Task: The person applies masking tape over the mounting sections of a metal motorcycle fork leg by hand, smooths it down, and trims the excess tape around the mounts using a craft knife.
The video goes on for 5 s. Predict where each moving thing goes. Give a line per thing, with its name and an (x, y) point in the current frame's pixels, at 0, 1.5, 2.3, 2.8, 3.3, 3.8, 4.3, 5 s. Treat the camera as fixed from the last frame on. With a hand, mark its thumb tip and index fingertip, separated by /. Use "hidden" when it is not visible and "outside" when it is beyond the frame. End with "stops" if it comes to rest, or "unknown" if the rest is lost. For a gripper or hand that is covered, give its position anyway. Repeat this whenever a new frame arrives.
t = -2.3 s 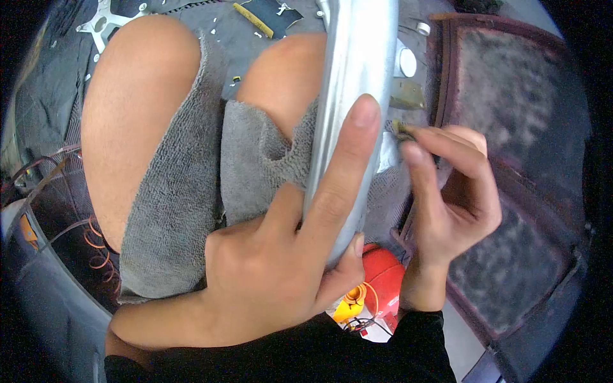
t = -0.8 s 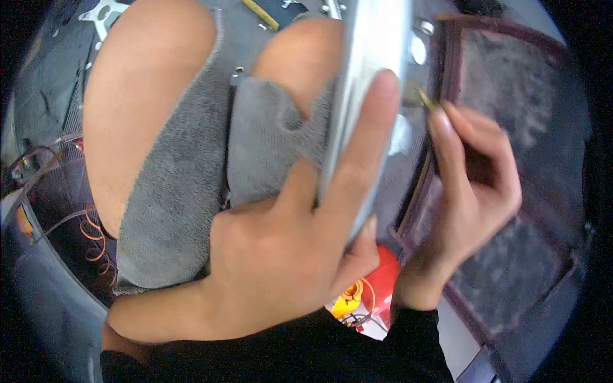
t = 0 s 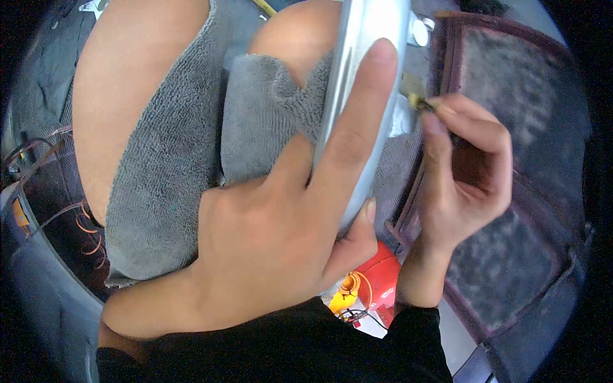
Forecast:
silver motorcycle fork leg: (366, 67) (386, 64) (387, 73) (394, 67) (384, 57) (382, 54) (397, 60) (390, 60)
small folded sandpaper piece: (420, 102) (427, 121) (422, 110) (425, 104) (437, 91) (418, 74) (431, 70) (459, 130)
left hand: (360, 163)/(391, 39) (358, 185)/(402, 71) (358, 200)/(393, 92) (364, 189)/(387, 63) (352, 183)/(352, 30) (354, 185)/(364, 39) (383, 206)/(367, 44) (381, 209)/(354, 49)
right hand: (423, 120)/(438, 118) (432, 131)/(446, 130) (439, 131)/(451, 126) (438, 119)/(449, 111) (446, 112)/(460, 110) (442, 111)/(454, 107) (449, 100)/(460, 103) (455, 131)/(444, 113)

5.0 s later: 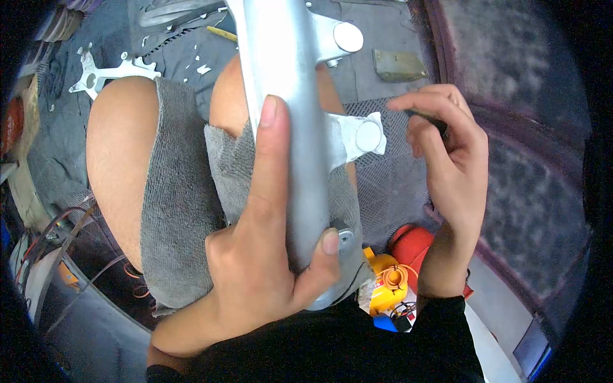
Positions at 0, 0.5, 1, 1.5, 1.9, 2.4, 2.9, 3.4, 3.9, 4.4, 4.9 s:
silver motorcycle fork leg: (290, 105) (291, 106) (287, 103) (278, 107) (270, 97) (190, 119) (187, 106) (208, 112) (189, 133) (173, 129) (221, 106)
small folded sandpaper piece: (426, 119) (420, 149) (449, 149) (491, 151) hidden hidden hidden (355, 110) (357, 85) stops
white tape scrap with hole: (362, 135) (361, 136) (355, 140) (428, 146) (353, 64) (299, 70) (306, 78) stops
left hand: (328, 235)/(249, 118) (329, 234)/(250, 119) (329, 235)/(252, 120) (322, 235)/(238, 122) (309, 239)/(212, 126) (279, 209)/(149, 157) (275, 211)/(155, 145) (293, 226)/(191, 128) (316, 279)/(205, 178) (298, 277)/(206, 186) (313, 228)/(309, 215)
right hand: (422, 122)/(403, 108) (386, 150)/(389, 151) (370, 176)/(380, 167) (477, 182)/(486, 158) (365, 72)/(365, 75) (302, 71)/(306, 74) (312, 77)/(325, 83) (370, 96)/(353, 108) (367, 96)/(365, 97) (314, 84)/(313, 79) (281, 45)/(283, 38)

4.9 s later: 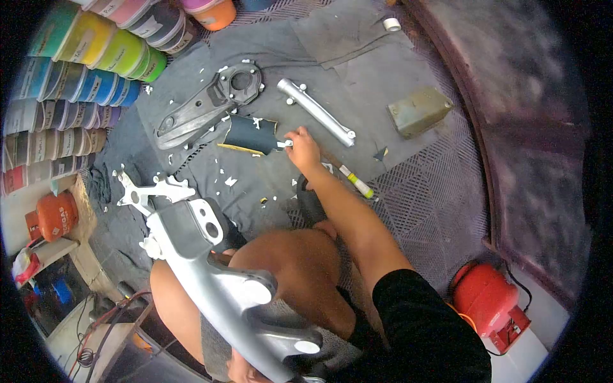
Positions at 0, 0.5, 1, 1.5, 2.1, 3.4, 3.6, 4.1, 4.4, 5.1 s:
silver motorcycle fork leg: (220, 306) (219, 297) (229, 325) (236, 338) (241, 343) (232, 330) (226, 325) (209, 314) (220, 312) (213, 309)
small white tape strip: (284, 144) (290, 138) (363, 255) outside outside (356, 189) (337, 165) (314, 137) stops
left hand: (286, 373)/(276, 373) (281, 366)/(239, 318) outside/(222, 325) (278, 375)/(216, 333) (283, 374)/(217, 336) (279, 375)/(217, 329) (272, 380)/(213, 324) (270, 376)/(222, 323) (273, 377)/(212, 318) (270, 377)/(222, 321)
right hand: (290, 145)/(290, 137) (289, 146)/(290, 143) (354, 260)/(361, 259) outside (312, 378)/(313, 378) (386, 191)/(389, 166) (356, 170)/(358, 168) (337, 175)/(341, 172) (346, 193)/(350, 186) (344, 195)/(347, 191)

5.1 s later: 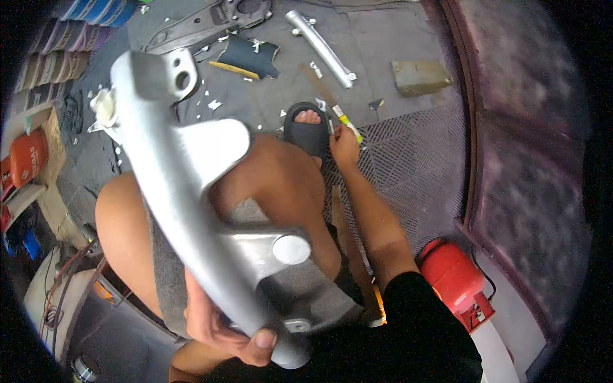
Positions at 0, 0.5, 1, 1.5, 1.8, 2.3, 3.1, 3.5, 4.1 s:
silver motorcycle fork leg: (187, 225) (179, 225) (184, 225) (191, 222) (275, 176) (170, 181) (191, 186) (206, 233) (190, 237)
jagged white masking tape piece: (215, 104) (215, 104) (215, 104) (215, 104) (215, 104) (215, 104) (256, 138) (322, 193) (302, 190)
curled black and yellow sandpaper sheet: (246, 57) (246, 57) (246, 57) (246, 57) (228, 60) (244, 61) stops
left hand: (264, 329)/(195, 248) (266, 324)/(194, 253) (266, 334)/(205, 267) (266, 334)/(215, 276) (289, 323)/(217, 242) (207, 315)/(150, 230) (226, 319)/(160, 233) (269, 336)/(186, 248) (249, 333)/(175, 245)
right hand: (334, 135)/(338, 132) (337, 136)/(344, 129) (333, 106)/(334, 100) (283, 75)/(283, 67) (245, 85)/(236, 60) (216, 109)/(210, 104) (250, 57)/(252, 66) (307, 202)/(329, 207) (311, 194)/(318, 194)

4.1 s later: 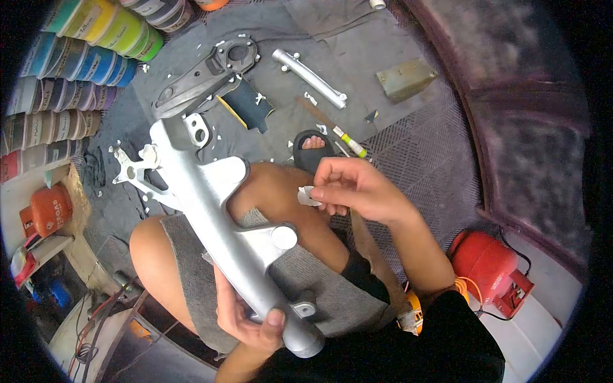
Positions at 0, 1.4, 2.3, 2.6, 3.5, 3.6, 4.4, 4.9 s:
silver motorcycle fork leg: (222, 239) (225, 240) (222, 242) (224, 240) (224, 241) (225, 243) (228, 240) (234, 250)
jagged white masking tape piece: (307, 196) (307, 210) (329, 196) (343, 242) (354, 304) outside (310, 341) (297, 310)
right hand: (312, 195)/(319, 196) (309, 221)/(325, 213) (330, 209)/(344, 210) (338, 257)/(359, 245) (351, 349)/(350, 319) outside/(355, 379) (323, 352)/(319, 342) (317, 321)/(302, 318)

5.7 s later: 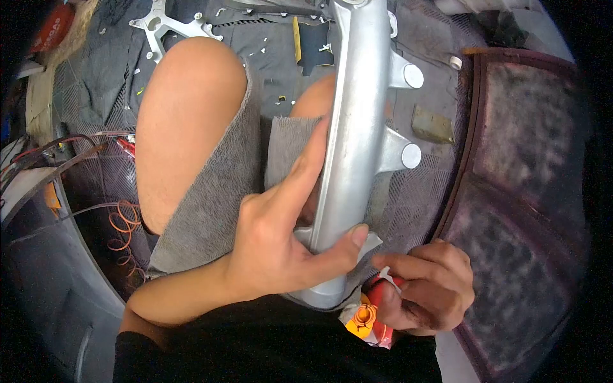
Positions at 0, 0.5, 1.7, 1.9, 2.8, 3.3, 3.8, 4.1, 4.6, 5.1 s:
silver motorcycle fork leg: (356, 134) (358, 137) (286, 109) (293, 110) (349, 129) (347, 137) (349, 140) stops
white-handled craft knife: hidden hidden hidden (363, 124) (439, 195) (436, 288) (432, 277) (434, 275) (433, 277) (431, 280)
left hand: (359, 229)/(314, 119) (354, 225)/(320, 121) (343, 218)/(268, 139) (355, 224)/(273, 143) (358, 234)/(304, 127) (356, 222)/(310, 121) stops
right hand: (374, 283)/(405, 281) (359, 281)/(384, 274) (353, 117)/(354, 121) (357, 119)/(362, 124) (452, 177)/(459, 167) (437, 302)/(437, 279) (432, 291)/(423, 257) (430, 286)/(426, 253) (426, 293)/(425, 254) (419, 282)/(421, 261)

